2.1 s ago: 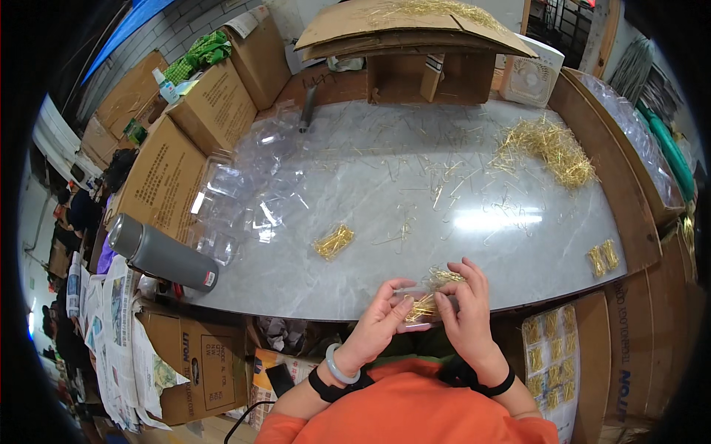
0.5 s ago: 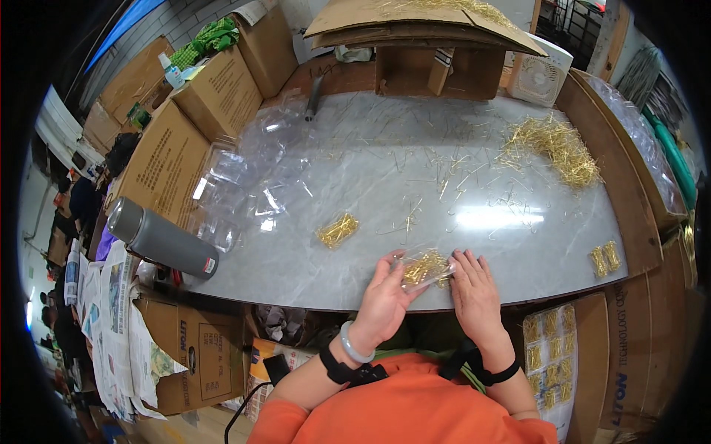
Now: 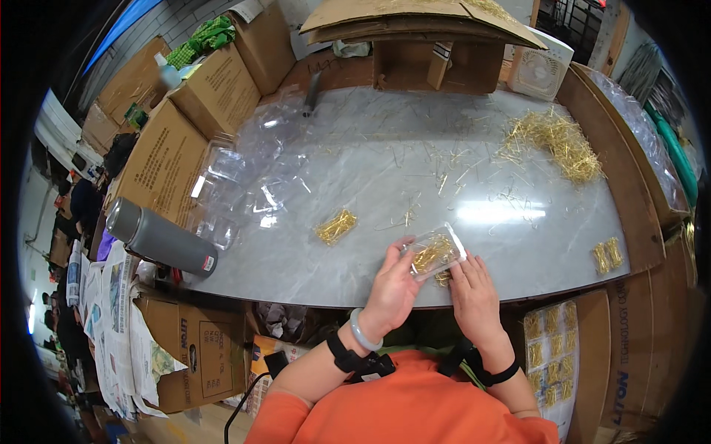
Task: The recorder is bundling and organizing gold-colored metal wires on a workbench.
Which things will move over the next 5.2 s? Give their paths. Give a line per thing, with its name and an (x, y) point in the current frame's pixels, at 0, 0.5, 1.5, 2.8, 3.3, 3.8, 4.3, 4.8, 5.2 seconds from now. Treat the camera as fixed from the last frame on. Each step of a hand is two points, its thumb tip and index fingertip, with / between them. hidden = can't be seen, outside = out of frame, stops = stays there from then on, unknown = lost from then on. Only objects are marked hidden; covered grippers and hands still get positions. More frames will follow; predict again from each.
clear plastic tray of gold wires: (432, 253) (407, 339) (419, 275) (441, 284) (436, 283) stops
small bunch of gold wires: (442, 277) (442, 277) (420, 278) hidden hidden hidden hidden hidden hidden
left hand: (404, 250)/(413, 237) (389, 322)/(406, 318) (411, 268)/(404, 245) (426, 303)/(430, 267) stops
right hand: (454, 281)/(453, 260) (453, 282)/(450, 261) (429, 276)/(429, 264) (460, 276)/(457, 254) (455, 285)/(460, 266) (443, 307)/(452, 285) (455, 292)/(456, 274) (444, 293)/(449, 263) (431, 308)/(435, 268)

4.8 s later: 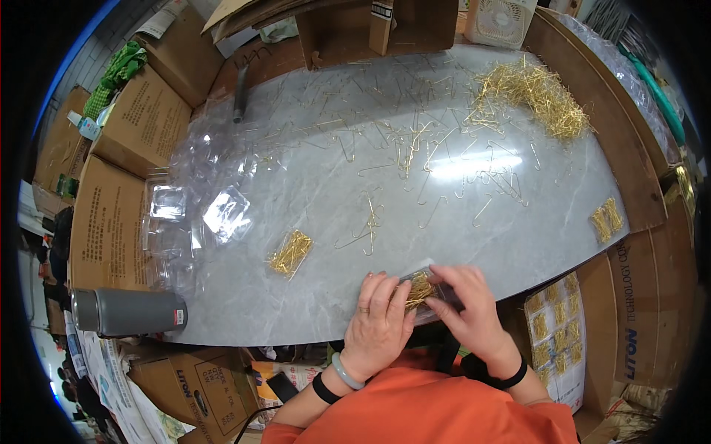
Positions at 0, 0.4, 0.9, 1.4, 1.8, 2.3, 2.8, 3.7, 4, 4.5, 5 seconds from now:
clear plastic tray of gold wires: (419, 291) (415, 293) (418, 295) (421, 293) (421, 296) (414, 291) (425, 289) (365, 285) (363, 278) (360, 267) (359, 255)
left hand: (408, 312)/(407, 282) (408, 310)/(409, 282) (406, 301)/(395, 269) (425, 325)/(407, 281) (425, 319)/(404, 274) (410, 313)/(396, 283) (423, 314)/(415, 276) (363, 308)/(352, 263) (364, 306)/(338, 271) (417, 322)/(406, 285) (450, 297)/(448, 255)
right hand: (430, 303)/(430, 272) (419, 319)/(415, 279) (446, 274)/(442, 252) (444, 306)/(450, 287) (430, 301)/(428, 268) (415, 313)/(418, 270) (498, 218)/(503, 191) (424, 273)/(444, 225) (435, 267)/(427, 246) (453, 288)/(439, 274) (459, 283)/(457, 263)

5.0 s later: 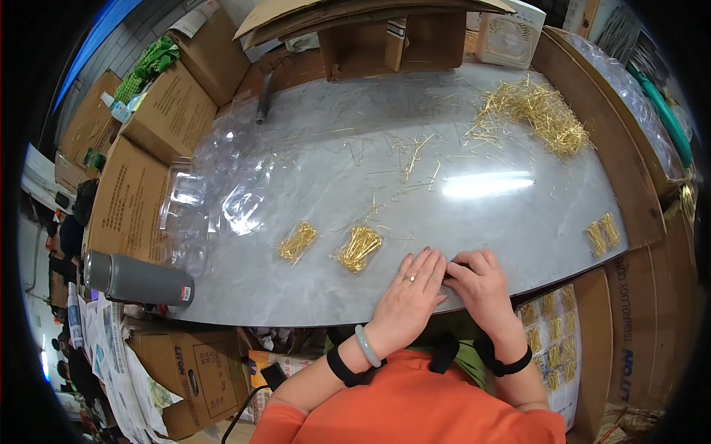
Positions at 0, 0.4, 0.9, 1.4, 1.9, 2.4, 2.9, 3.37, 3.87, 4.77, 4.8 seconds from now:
thin bundle of gold wires: hidden hidden hidden (434, 286) (425, 292) (410, 293) (415, 296) (416, 293) (417, 310) (411, 314) (411, 314)
left hand: (441, 297)/(441, 257) (439, 299)/(440, 260) (427, 291)/(439, 278) (428, 291)/(429, 269) (412, 303)/(423, 272) (395, 312)/(390, 287) (414, 316)/(413, 277) (405, 303)/(412, 277) (400, 311)/(412, 304) (402, 314)/(407, 308) (402, 315)/(407, 307)
right hand: (450, 285)/(448, 265) (452, 280)/(448, 265) (414, 237)/(416, 228) (449, 285)/(444, 273) (433, 300)/(430, 280) (434, 302)/(428, 289) (435, 299)/(427, 283) (423, 297)/(417, 262) (423, 328)/(423, 304) (416, 316)/(416, 306) (416, 316)/(416, 306)

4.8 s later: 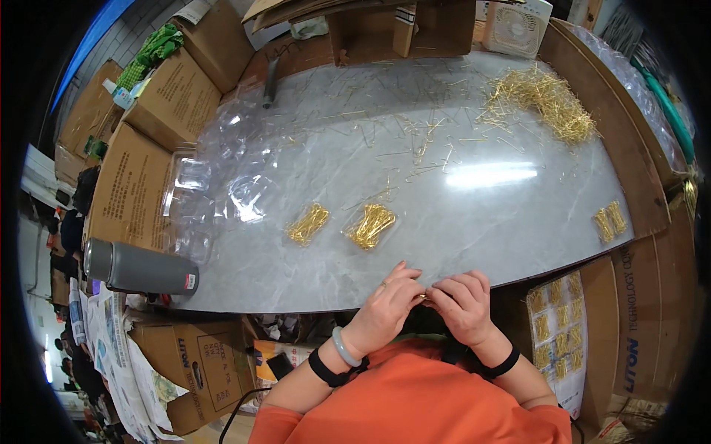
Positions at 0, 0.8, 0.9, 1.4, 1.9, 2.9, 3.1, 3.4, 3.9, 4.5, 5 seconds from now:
clear plastic tray of gold wires: (371, 225) (409, 248) (418, 268) (416, 269) (419, 265) (507, 228) (580, 232) (597, 227) (593, 234) stops
clear plastic tray of gold wires: (308, 223) (308, 223) (308, 223) (308, 223) (308, 223) (308, 223) (308, 223) (312, 222) (348, 242) (359, 257) (334, 246)
thin bundle of gold wires: (425, 297) (470, 262) (464, 260) (428, 255) hidden hidden hidden hidden hidden hidden hidden
loose bunch of gold wires: hidden hidden hidden hidden hidden hidden hidden hidden hidden (397, 181) (428, 221)
left hand: (416, 298)/(421, 290) (409, 275)/(407, 242) (413, 290)/(421, 258) (412, 293)/(423, 260) (413, 292)/(409, 248) (395, 290)/(379, 243) (403, 291)/(387, 240) (329, 259)/(299, 216) (355, 275)/(337, 235) (364, 289)/(347, 247) (375, 298)/(370, 268)
right hand: (429, 300)/(430, 289) (478, 268)/(487, 265) (473, 266)/(482, 262) (444, 258)/(447, 247) (426, 289)/(439, 242) (496, 257)/(518, 227) (565, 246)/(589, 232) (573, 235)/(601, 221) (427, 102)/(437, 83) (416, 226)/(404, 187) (446, 280)/(447, 229)

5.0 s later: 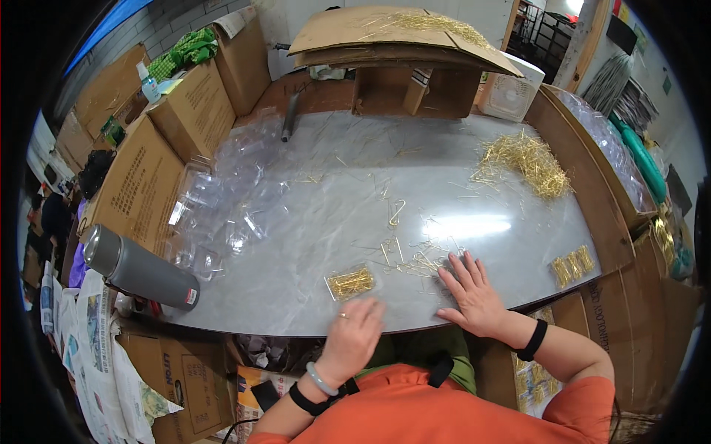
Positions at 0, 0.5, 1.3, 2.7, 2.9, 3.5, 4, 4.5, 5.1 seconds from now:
loose bunch of gold wires: (427, 262) (436, 272) (439, 287) (434, 286) (437, 286) (432, 288) (436, 299) (429, 298) (435, 296)
left hand: (379, 326)/(378, 299) (444, 316)/(411, 267) (441, 326)/(421, 268) (429, 306)/(420, 269) (430, 303)/(428, 272) (429, 309)/(414, 269) (429, 314)/(429, 279) (428, 313)/(415, 263) (429, 312)/(426, 271)
right hand: (439, 313)/(442, 270) (444, 241)/(437, 220) (451, 301)/(450, 265) (428, 261)/(425, 248) (387, 259)/(388, 243) (455, 285)/(448, 268) (446, 296)/(447, 279) (426, 261)/(417, 255) (450, 301)/(440, 283)

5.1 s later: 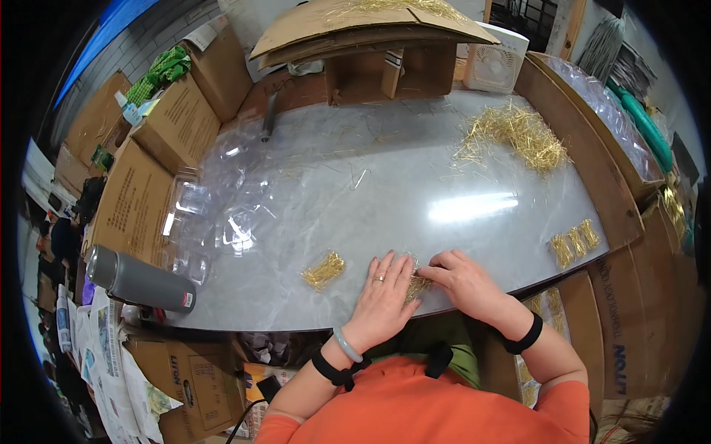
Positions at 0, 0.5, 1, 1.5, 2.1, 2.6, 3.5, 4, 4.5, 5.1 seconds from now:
loose bunch of gold wires: (419, 284) (412, 284) (397, 284) (408, 279) (422, 280) (421, 279) (424, 278) (426, 280) (425, 281) (414, 276)
left hand: (416, 302)/(408, 259) (408, 304)/(400, 255) (375, 306)/(369, 278) (392, 302)/(391, 257) (411, 301)/(409, 255) (419, 310)/(414, 263) (403, 296)/(411, 265) (402, 299)/(409, 265) (409, 302)/(410, 261) (407, 295)/(408, 261)
right hand: (437, 289)/(425, 271) (434, 291)/(414, 253) (408, 301)/(406, 264) (413, 305)/(414, 260) (449, 307)/(435, 262) (425, 289)/(424, 266) (425, 321)/(420, 311) (430, 301)/(430, 295) (438, 292)/(438, 259) (421, 305)/(422, 260)

